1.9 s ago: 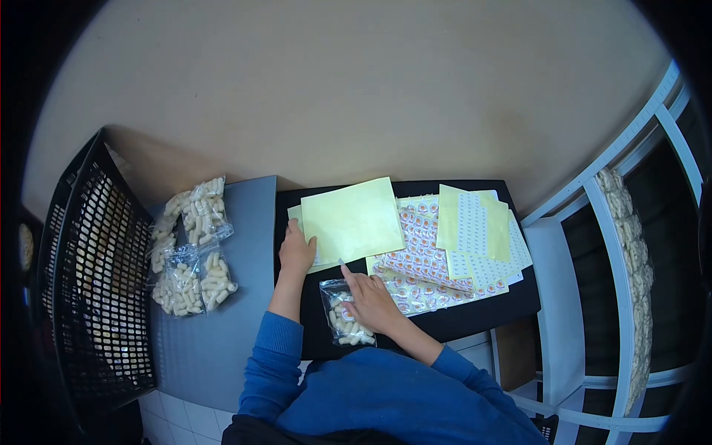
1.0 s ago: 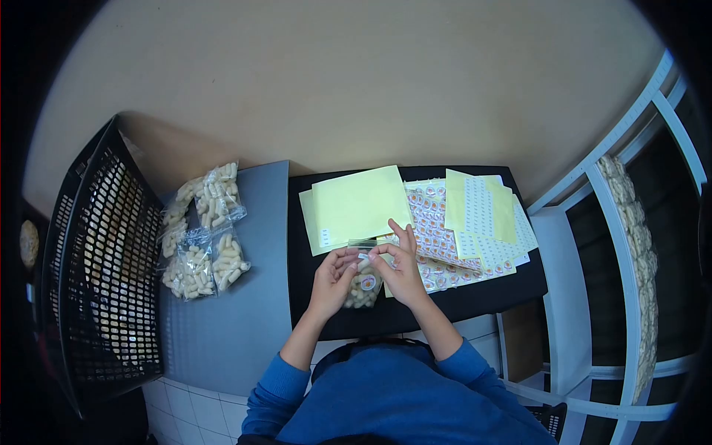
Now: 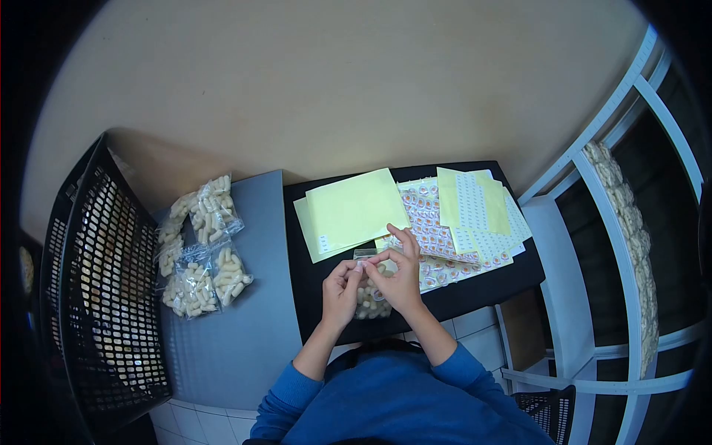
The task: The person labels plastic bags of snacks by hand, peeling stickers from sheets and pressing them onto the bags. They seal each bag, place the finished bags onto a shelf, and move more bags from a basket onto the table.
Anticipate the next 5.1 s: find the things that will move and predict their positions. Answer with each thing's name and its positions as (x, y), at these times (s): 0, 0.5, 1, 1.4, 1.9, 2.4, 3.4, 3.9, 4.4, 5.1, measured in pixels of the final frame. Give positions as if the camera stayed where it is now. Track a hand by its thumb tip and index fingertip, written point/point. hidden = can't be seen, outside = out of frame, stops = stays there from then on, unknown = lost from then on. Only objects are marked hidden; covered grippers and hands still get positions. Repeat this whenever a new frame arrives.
clear bag of snacks: (372, 289) (406, 295) (550, 376) (517, 437) hidden hidden hidden hidden hidden hidden
empty yellow backing sheet: (357, 210) (357, 210) (357, 210) (357, 210) (357, 210) (354, 216) (541, 188) (542, 309) (504, 304) (478, 277)
yellow sheet with a few small labels: (305, 228) (305, 228) (305, 228) (305, 228) (305, 228) (303, 215) (358, 233) (349, 227) stops
sheet of round orange stickers: (426, 221) (426, 221) (426, 221) (426, 221) (426, 221) (426, 221) (426, 221) (426, 221) (426, 221) (418, 204)
stack of sticker sheets: (454, 227) (454, 227) (454, 227) (454, 227) (454, 227) (454, 227) (454, 227) (454, 227) (453, 217) (452, 206)
left hand: (357, 267)/(366, 267) (402, 272)/(398, 274) (502, 343)/(517, 324) (504, 306)/(512, 296) (355, 235)/(337, 219) (330, 252)/(308, 225) (338, 240)/(311, 215) (478, 279)/(490, 249) (478, 264)/(483, 248) (476, 228)/(479, 218)
right hand: (366, 266)/(372, 265) (418, 282)/(430, 264) (568, 390)/(568, 388) outside (576, 359)/(580, 358) (394, 226)/(406, 211) (552, 238)/(578, 237) (548, 344)/(554, 337) (537, 323)/(543, 309) (516, 289)/(516, 278)

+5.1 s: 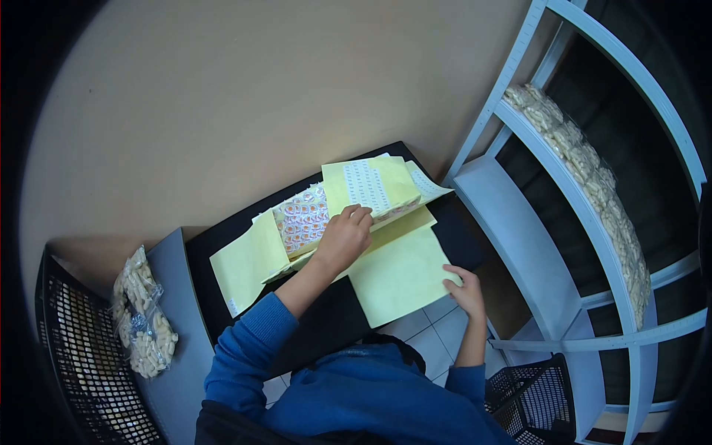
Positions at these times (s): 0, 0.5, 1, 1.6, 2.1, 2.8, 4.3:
clear bag of snacks: (164, 333) (164, 333) (164, 333) (158, 330) (251, 331) (250, 312) (224, 306)
empty yellow backing sheet: (402, 276) (383, 262) hidden hidden hidden hidden hidden
left hand: (365, 234)/(366, 222) (355, 217)/(357, 205) (374, 295)/(379, 276) (169, 336)/(144, 322) (267, 373)/(243, 345) (233, 309)/(205, 289) (209, 302)/(164, 283)
right hand: (446, 282)/(444, 268) (422, 257)/(419, 243) (421, 255)/(429, 247) (304, 298)/(296, 295) (241, 335)/(238, 323) (238, 300)/(238, 294) (208, 294)/(212, 291)

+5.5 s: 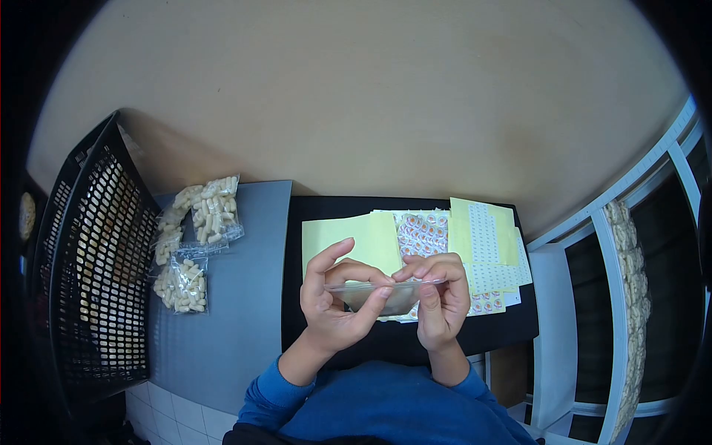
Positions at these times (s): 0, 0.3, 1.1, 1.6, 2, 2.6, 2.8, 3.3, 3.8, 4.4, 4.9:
clear bag of snacks: (384, 296) (383, 297) (390, 299) (405, 313) (343, 335) (337, 326) (345, 330) stops
yellow sheet with a few small labels: (350, 243) (350, 243) (350, 243) (350, 243) (350, 243) (351, 244) (369, 249) (372, 223) (346, 229) (350, 199) (318, 199)
left hand: (386, 288)/(348, 238) (386, 288)/(349, 233) (384, 290)/(367, 250) (414, 319)/(413, 284) (333, 329)/(325, 293) (332, 303)/(319, 283) (311, 274)/(328, 271) (355, 272)/(359, 271) (363, 274)/(364, 262) (379, 258)/(375, 241) (297, 216)/(298, 216)
right hand: (423, 284)/(426, 278) (432, 288)/(431, 283) (408, 286)/(412, 286) (425, 313)/(428, 316) (366, 317)/(361, 307) (379, 257)/(375, 256) (399, 275)/(394, 274) (371, 275)/(372, 255) (373, 269)/(379, 259) (385, 249)/(391, 242) (377, 298)/(385, 272)

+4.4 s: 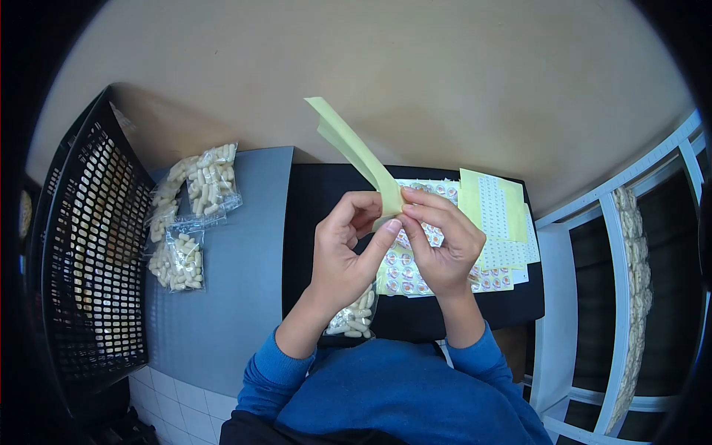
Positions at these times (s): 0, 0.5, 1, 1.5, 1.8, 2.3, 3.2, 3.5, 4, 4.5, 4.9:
clear bag of snacks: (355, 313) (355, 313) (356, 303) (411, 274) (417, 318) (487, 320) (470, 266) (470, 266) (439, 272) (434, 312) (395, 271)
yellow sheet with a few small labels: (362, 159) (323, 164) (335, 203) (329, 214) (473, 152) (418, 235) (429, 224) stops
sheet of round orange stickers: (433, 225) (433, 225) (433, 225) (433, 225) (433, 225) (433, 225) (433, 225) (433, 225) (433, 225) (473, 250) (490, 251)
left hand: (395, 225)/(391, 206) (300, 182)/(301, 182) (302, 219)/(287, 191) (307, 221)/(306, 190) (464, 155)/(468, 115) (374, 232)/(357, 198) (439, 257)/(441, 235) (439, 261)/(441, 239) (407, 242)/(407, 247) (436, 283)/(435, 289) (375, 226)/(382, 234)
right hand: (401, 215)/(408, 208) (386, 270)/(396, 243) (366, 290)/(370, 250) (421, 283)/(447, 248) (424, 307)/(445, 274) (477, 310)/(506, 284) (449, 248)/(452, 246) (447, 245)/(452, 247) (481, 256)/(494, 247) (478, 270)/(478, 266) (516, 264)/(515, 260)

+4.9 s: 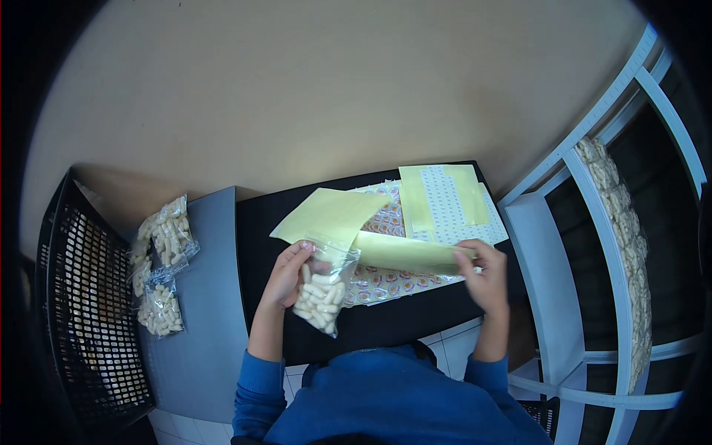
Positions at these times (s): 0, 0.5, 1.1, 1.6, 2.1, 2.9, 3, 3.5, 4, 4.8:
clear bag of snacks: (324, 286) (326, 310) (309, 324) (282, 309) stops
sheet of round orange stickers: (407, 249) (452, 189) (378, 219) (339, 208) (337, 208) (311, 200) (309, 198) (300, 190) (286, 203) (288, 204)
left hand: (307, 246)/(316, 252) (327, 272)/(330, 277) (321, 306)/(315, 296) (351, 275)/(358, 252) (318, 247)/(334, 234) (337, 263)/(343, 248) (332, 260)/(337, 244) (274, 247)/(301, 224) (334, 254)/(337, 240) (344, 262)/(333, 239)
right hand: (458, 253)/(457, 249) (493, 260)/(495, 256) (424, 278)/(423, 275) (372, 296)/(378, 290) (391, 275)/(408, 247) (377, 268)/(393, 243) (378, 268)/(392, 238) (383, 253)/(401, 220) (367, 273)/(371, 242) (362, 282)/(356, 276)

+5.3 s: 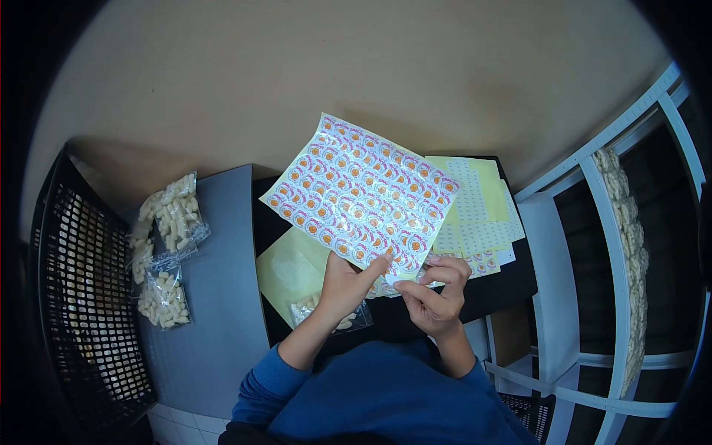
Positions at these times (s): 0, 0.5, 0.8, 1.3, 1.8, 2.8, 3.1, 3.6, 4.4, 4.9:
clear bag of snacks: (332, 314) (332, 314) (332, 314) (332, 314) (340, 333) (363, 302) (375, 301) (377, 302) (450, 358) (566, 376)
sheet of round orange stickers: (362, 199) (373, 202) (341, 195) (320, 190) stops
left hand: (389, 258)/(385, 240) (392, 260)/(385, 237) (365, 243)/(358, 225) (335, 203)/(345, 217) (347, 320)/(341, 309) (377, 294)/(368, 260) (379, 298)/(372, 261) (376, 289)/(372, 262) (399, 311)/(397, 279) (455, 319)/(462, 312)
right hand: (400, 289)/(400, 287) (398, 301)/(397, 301) (383, 319)/(385, 321) (376, 306)/(393, 267) (364, 320)/(393, 270) (388, 270)/(387, 264) (391, 273)/(388, 268) (386, 282)/(384, 271) (408, 289)/(431, 256) (462, 344)/(495, 305)

